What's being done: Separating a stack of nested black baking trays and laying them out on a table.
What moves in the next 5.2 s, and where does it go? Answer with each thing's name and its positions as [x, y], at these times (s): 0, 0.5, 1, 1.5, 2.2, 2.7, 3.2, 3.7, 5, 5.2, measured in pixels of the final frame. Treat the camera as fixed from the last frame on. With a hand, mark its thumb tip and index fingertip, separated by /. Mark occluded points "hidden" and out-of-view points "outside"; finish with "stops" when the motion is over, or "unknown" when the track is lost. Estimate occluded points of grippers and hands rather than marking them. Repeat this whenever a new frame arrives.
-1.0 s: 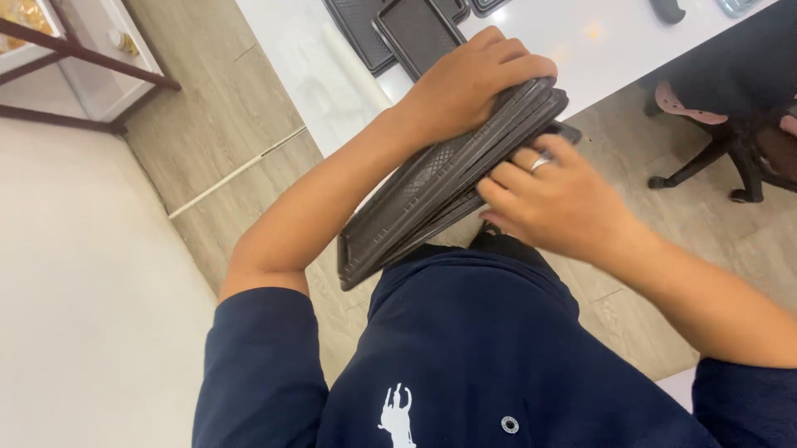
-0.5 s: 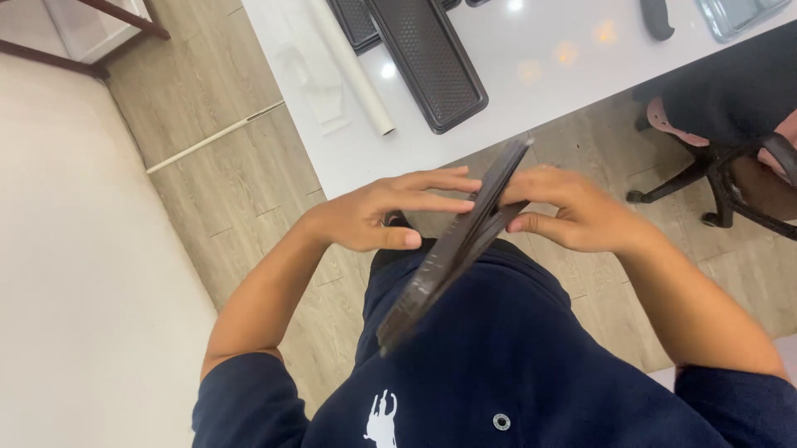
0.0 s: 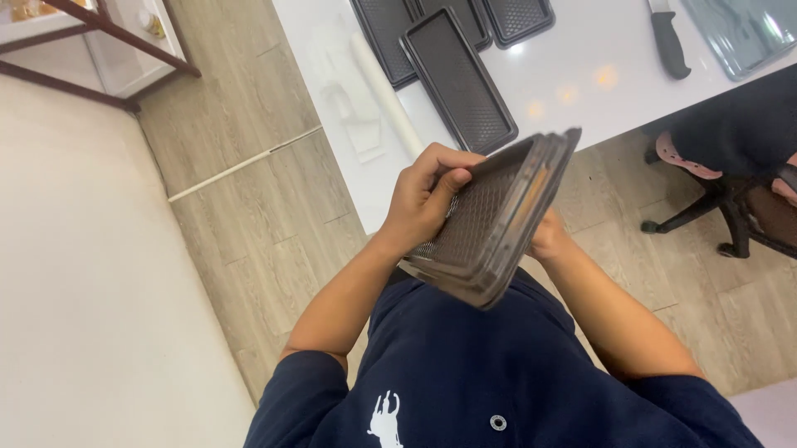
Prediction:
black baking tray: [479, 218] [365, 185] [374, 132] [397, 74] [424, 59] [440, 98] [292, 139] [281, 186] [455, 104] [497, 14]
black baking tray: hidden [463, 239] [488, 143] [542, 70] [540, 51] [547, 51] stops
black baking tray: hidden hidden hidden hidden hidden hidden [405, 128] [495, 150] outside outside
left hand: [469, 170]/[481, 159] [352, 160]/[366, 147] [388, 109]/[422, 105] [439, 46]/[447, 38] [437, 48]/[454, 38] [386, 81]/[416, 64] [265, 149]/[301, 127] [274, 160]/[316, 140] [421, 91]/[412, 102] [492, 10]/[444, 38]
right hand: [505, 202]/[489, 189] [459, 157]/[442, 145] [496, 130]/[471, 120] [590, 58]/[591, 60] [544, 13]/outside [462, 85]/[469, 83] [432, 120]/[442, 122] [514, 114]/[496, 121] outside [525, 52]/[516, 8]

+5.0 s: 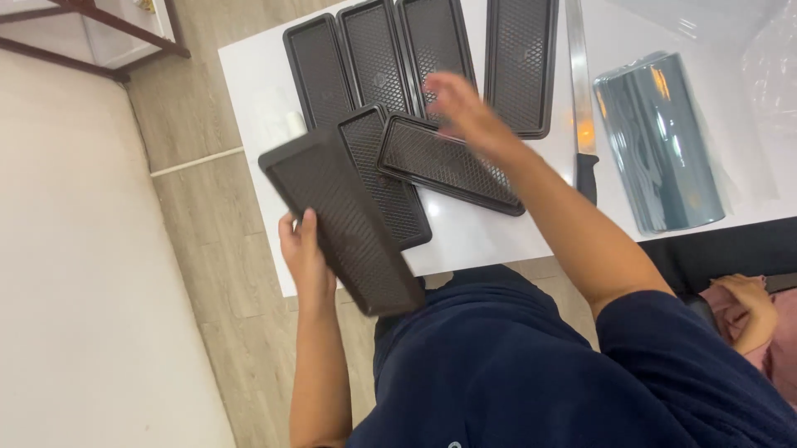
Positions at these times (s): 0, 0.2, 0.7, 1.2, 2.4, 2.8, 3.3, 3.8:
black baking tray: [342, 224] [394, 146] [597, 52] [623, 97] [623, 97] hidden hidden hidden
black baking tray: [451, 165] [451, 165] [451, 165] [451, 165] [311, 263] [286, 277] [291, 284] [288, 296]
left hand: [308, 211]/[307, 210] [381, 150]/[351, 149] [403, 209]/[412, 202] [382, 224]/[394, 218] [276, 272]/[291, 206] [264, 313]/[283, 218] [268, 330]/[297, 226] [257, 338]/[302, 228]
right hand: [441, 90]/[426, 81] [428, 175]/[431, 125] [620, 59]/[608, 62] [553, 86]/[565, 59] [315, 282]/[336, 226] [294, 312]/[324, 237] [297, 319]/[335, 244] [288, 333]/[322, 252]

